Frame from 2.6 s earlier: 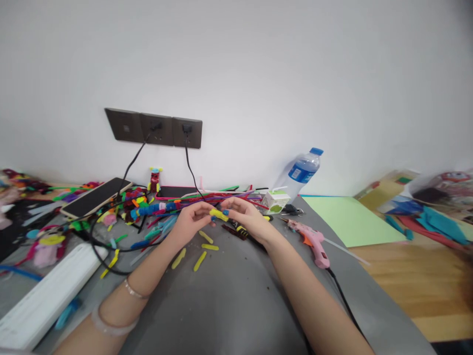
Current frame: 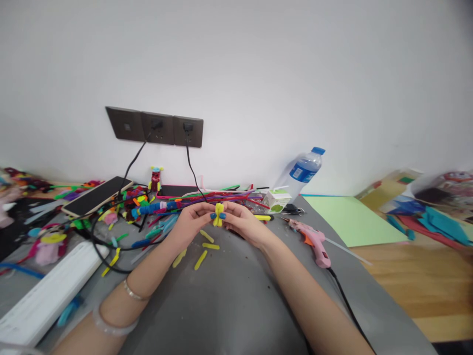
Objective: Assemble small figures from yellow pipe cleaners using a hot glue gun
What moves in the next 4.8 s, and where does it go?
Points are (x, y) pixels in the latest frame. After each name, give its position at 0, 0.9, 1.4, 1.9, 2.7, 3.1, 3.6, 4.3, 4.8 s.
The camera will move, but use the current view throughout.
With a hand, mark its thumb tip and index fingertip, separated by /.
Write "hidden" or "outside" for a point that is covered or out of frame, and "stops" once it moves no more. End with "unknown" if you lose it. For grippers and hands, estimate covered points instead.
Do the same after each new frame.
right hand: (218, 215)/(222, 216) (218, 215)/(221, 214) (220, 217)/(221, 211) (219, 219)/(220, 211) (224, 216)/(227, 208) (223, 216)/(228, 207) (226, 212)/(223, 198) (226, 210)/(226, 204) (225, 212)/(227, 206)

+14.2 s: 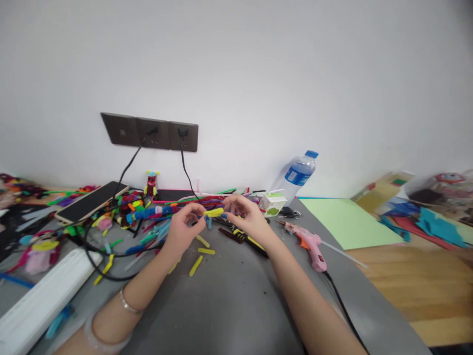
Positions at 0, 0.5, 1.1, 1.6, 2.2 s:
right hand: (223, 214)/(222, 206) (221, 213)/(224, 211) (222, 211)/(225, 211) (229, 200)/(227, 206) (270, 189)/(273, 193)

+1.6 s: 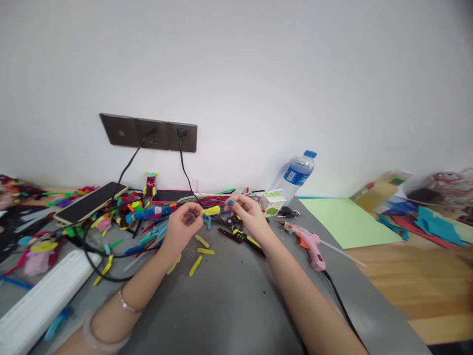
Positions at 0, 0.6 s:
right hand: (228, 200)/(226, 206) (269, 189)/(272, 193)

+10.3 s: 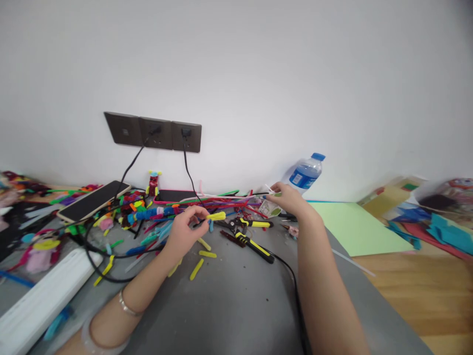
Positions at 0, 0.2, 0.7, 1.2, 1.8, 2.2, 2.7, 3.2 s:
right hand: (267, 195)/(270, 191) (267, 181)/(269, 171) (219, 214)/(213, 212) (224, 217)/(224, 214) (226, 220)/(227, 218) stops

